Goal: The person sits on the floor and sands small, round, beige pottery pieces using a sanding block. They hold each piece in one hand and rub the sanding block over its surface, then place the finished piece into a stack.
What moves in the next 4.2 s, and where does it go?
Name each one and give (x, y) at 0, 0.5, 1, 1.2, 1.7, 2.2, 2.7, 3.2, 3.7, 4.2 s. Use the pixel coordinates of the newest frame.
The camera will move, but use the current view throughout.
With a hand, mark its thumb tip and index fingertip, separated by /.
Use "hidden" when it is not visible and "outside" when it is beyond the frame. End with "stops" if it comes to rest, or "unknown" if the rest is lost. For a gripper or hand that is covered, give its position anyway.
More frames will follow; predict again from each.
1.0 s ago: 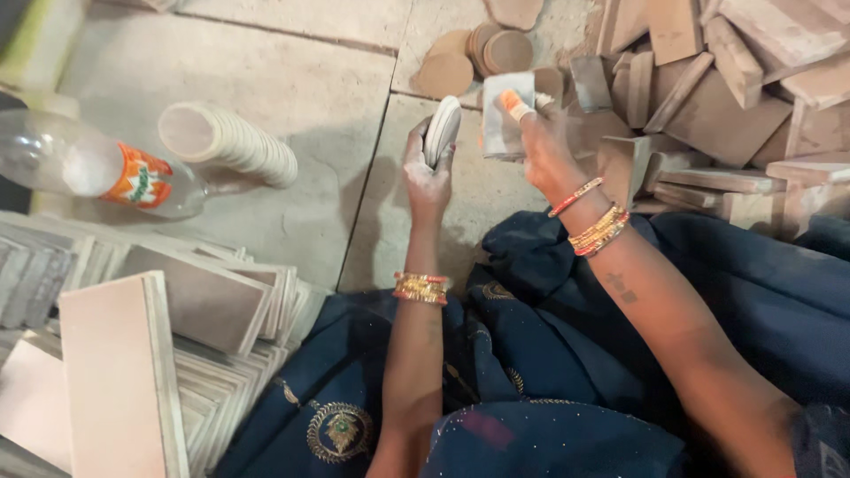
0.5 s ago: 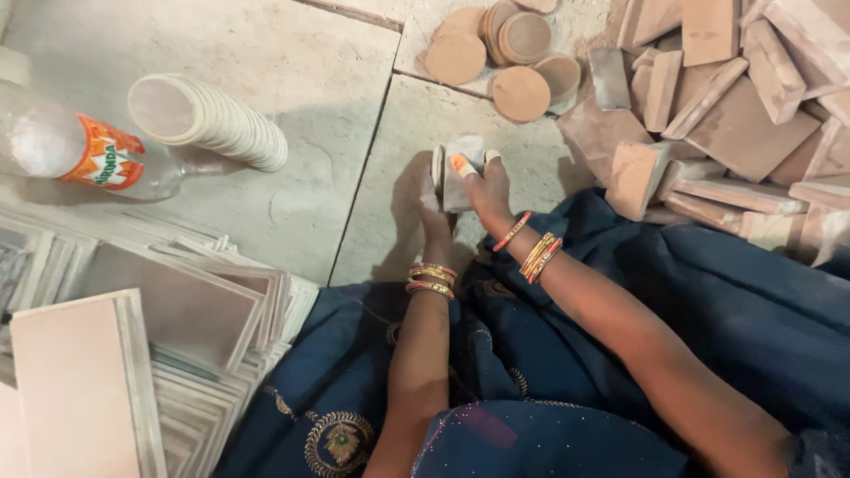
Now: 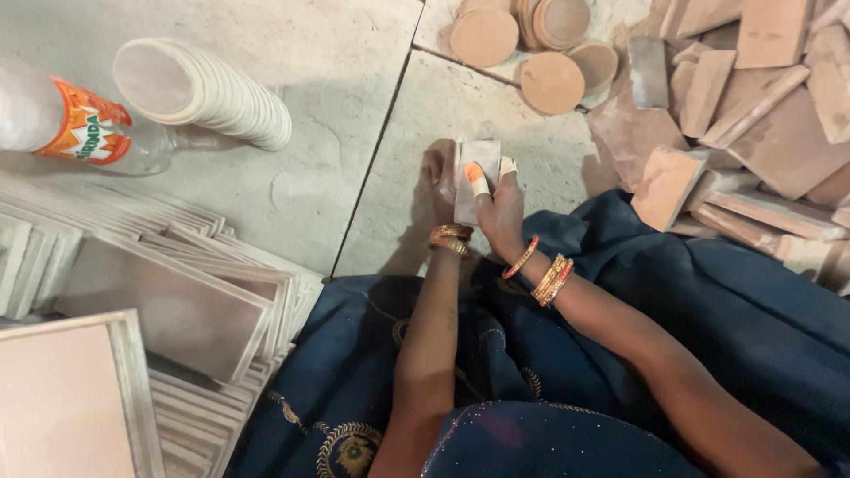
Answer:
grey sanding block: (478, 177) (487, 184) (487, 179) (492, 151) (503, 129) (486, 132) (483, 129) (474, 125) (474, 125) (463, 124)
left hand: (463, 168)/(449, 141) (480, 175)/(459, 148) (482, 182)/(463, 153) (474, 181)/(461, 147) (463, 167)/(461, 131) (466, 165)/(456, 134) (467, 167)/(464, 137) (469, 163)/(465, 140) (461, 160)/(456, 130) (449, 164)/(436, 135)
right hand: (475, 173)/(489, 167) (486, 182)/(498, 173) (485, 183)/(503, 182) (483, 143)/(500, 139) (489, 137)/(510, 114) (496, 160)/(489, 153) (491, 150)/(478, 139) (489, 146)/(480, 137) (476, 156)/(469, 148) (473, 141)/(462, 124)

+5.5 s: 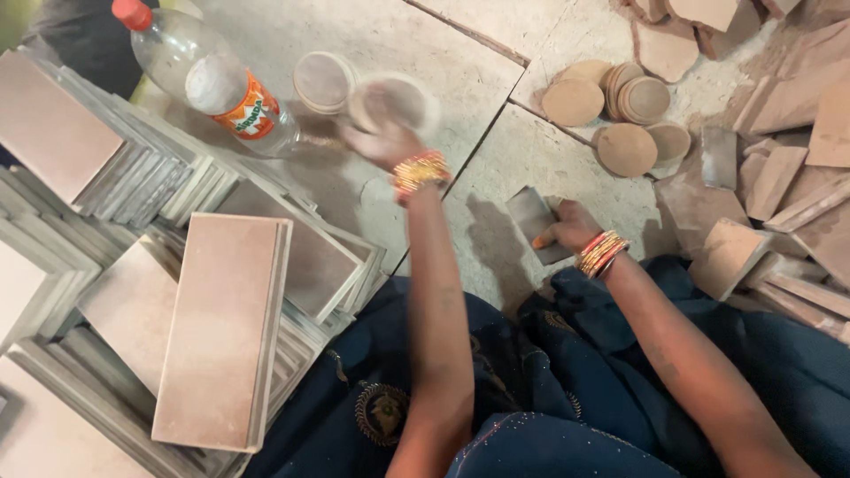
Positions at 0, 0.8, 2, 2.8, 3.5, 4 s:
grey sanding block: (535, 220) (574, 224) (542, 227) (537, 221) (527, 205) (535, 221)
small bunch of whitish pottery discs: (394, 105) (316, 74) (281, 81) stops
round tan pottery disc: (572, 102) (572, 102) (510, 170) (522, 207) (511, 213) (518, 210)
left hand: (382, 101)/(351, 113) (359, 82)/(282, 57) (509, 188)/(509, 155) (512, 240)/(505, 196) (503, 239)/(495, 203) (506, 243)/(496, 206)
right hand: (539, 244)/(532, 217) (579, 229)/(586, 214) (545, 217)/(544, 215) (534, 235)/(532, 202) (524, 230)/(520, 197) (526, 235)/(524, 200)

